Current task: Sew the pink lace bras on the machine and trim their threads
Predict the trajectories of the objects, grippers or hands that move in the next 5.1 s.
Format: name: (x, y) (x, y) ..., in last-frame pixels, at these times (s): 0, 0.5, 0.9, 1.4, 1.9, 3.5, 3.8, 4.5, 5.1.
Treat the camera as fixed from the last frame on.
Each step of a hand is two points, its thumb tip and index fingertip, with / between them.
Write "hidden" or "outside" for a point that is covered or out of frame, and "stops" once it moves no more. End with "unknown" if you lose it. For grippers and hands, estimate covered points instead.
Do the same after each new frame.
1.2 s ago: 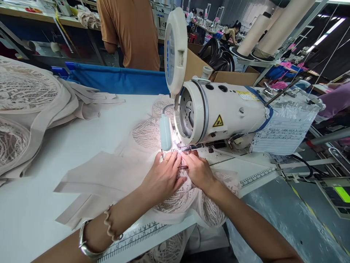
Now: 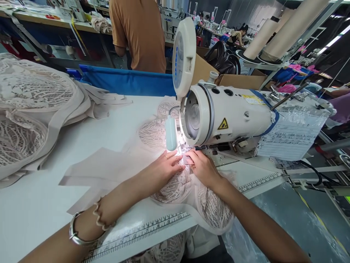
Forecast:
pink lace bra: (190, 190) (187, 190) (188, 184) (186, 179) (187, 175) (188, 165) stops
pink lace bra: (155, 130) (155, 130) (155, 130) (155, 130) (155, 130) (155, 130) (155, 130) (125, 123) (90, 114)
thread snips with black blades: hidden (198, 178) (202, 175) (194, 168) (195, 166) (197, 166) hidden hidden (146, 140)
left hand: (171, 169)/(184, 170) (181, 176)/(181, 173) (183, 175)/(186, 174) (181, 171)/(182, 171) (184, 176)/(181, 166) (183, 170)/(183, 160) (181, 165)/(181, 158) unknown
right hand: (189, 159)/(184, 157) (192, 174)/(194, 175) (201, 172)/(194, 166) (199, 167)/(184, 155) (201, 165)/(185, 157) (199, 160)/(186, 160) unknown

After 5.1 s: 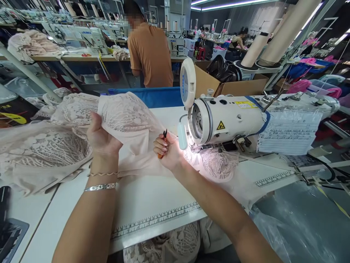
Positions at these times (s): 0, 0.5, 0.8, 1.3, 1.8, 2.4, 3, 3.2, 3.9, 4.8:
pink lace bra: (127, 126) (145, 174) (164, 223) outside outside outside outside outside outside outside
thread snips with black blades: (163, 143) (190, 164) (196, 214) outside (240, 247) (235, 218) (233, 252) outside (233, 256) (237, 254)
right hand: (165, 134)/(165, 137) (178, 158)/(170, 177) (182, 227)/(192, 229) outside (228, 240)/(239, 247) (234, 226)/(237, 233) outside/(223, 262) outside outside outside

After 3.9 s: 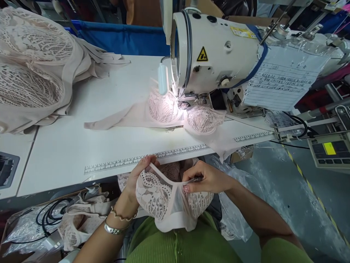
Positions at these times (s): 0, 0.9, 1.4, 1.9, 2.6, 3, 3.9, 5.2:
pink lace bra: (176, 200) (180, 200) (183, 202) (183, 201) (185, 199) (182, 199) (182, 199) (183, 188)
thread snips with black blades: (196, 179) (199, 178) (199, 170) (203, 168) (205, 166) (205, 161) (206, 159) (212, 183)
left hand: (150, 157)/(148, 164) (160, 168)/(158, 172) (187, 198)/(180, 199) (181, 190)/(166, 190) (168, 171)/(153, 181) (163, 164)/(151, 174) (164, 163)/(150, 172) (170, 172)/(170, 175)
right hand: (183, 191)/(187, 194) (185, 187)/(190, 193) (184, 181)/(195, 182) (190, 179)/(204, 176) (195, 176)/(208, 175) (192, 170)/(206, 169) (195, 167)/(207, 170) (197, 188)/(200, 193)

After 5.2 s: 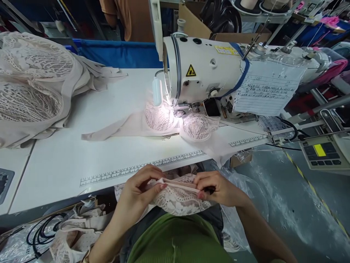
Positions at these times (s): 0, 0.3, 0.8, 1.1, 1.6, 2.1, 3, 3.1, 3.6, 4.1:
pink lace bra: (179, 197) (175, 189) (175, 184) (175, 185) (185, 190) (188, 188) (191, 182) (191, 183) (180, 184) (176, 182)
thread snips with black blades: (208, 190) (216, 181) (211, 174) (216, 173) (203, 181) (202, 180) (205, 174) (204, 172) (230, 171) (223, 165)
left hand: (166, 181)/(165, 184) (157, 179)/(156, 180) (151, 175)/(152, 177) (152, 178)/(151, 179) (183, 184)/(181, 194) (180, 182)/(178, 192) (178, 184)/(177, 196) (177, 183)/(177, 193) (155, 182)/(156, 180) (154, 178)/(150, 181)
right hand: (194, 196)/(197, 201) (201, 182)/(202, 186) (197, 172)/(199, 171) (202, 175)/(204, 179) (186, 190)/(191, 180) (190, 187)/(191, 180) (193, 173)/(191, 167) (194, 172)/(192, 172) (219, 170)/(217, 174) (211, 163)/(211, 164)

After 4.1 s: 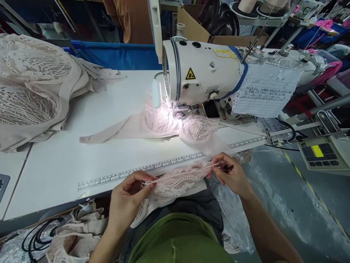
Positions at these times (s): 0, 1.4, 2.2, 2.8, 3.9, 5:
pink lace bra: (176, 185) (190, 190) (191, 191) (191, 192) (193, 187) (130, 229)
thread snips with black blades: (223, 167) (207, 183) (198, 179) (196, 178) (250, 170) (186, 191)
left hand: (154, 181)/(149, 184) (190, 184)/(191, 191) (193, 182)/(196, 187) (193, 182)/(194, 190) (166, 185)/(168, 183) (96, 251)/outside
right hand: (210, 165)/(211, 165) (193, 183)/(195, 187) (192, 182)/(193, 178) (191, 180)/(193, 177) (236, 166)/(235, 170) (175, 192)/(179, 199)

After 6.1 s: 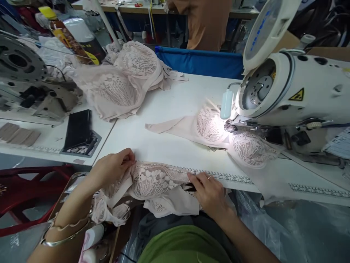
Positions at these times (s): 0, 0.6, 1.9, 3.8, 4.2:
pink lace bra: (156, 186) (168, 203) outside hidden hidden
thread snips with black blades: (190, 187) (214, 199) outside (249, 139) (243, 145)
left hand: (133, 159)/(133, 162) (151, 197)/(140, 206) unknown
right hand: (200, 177)/(190, 175) (201, 193)/(197, 189) outside/(265, 260) (246, 136)/(241, 133) (249, 141)/(230, 136)

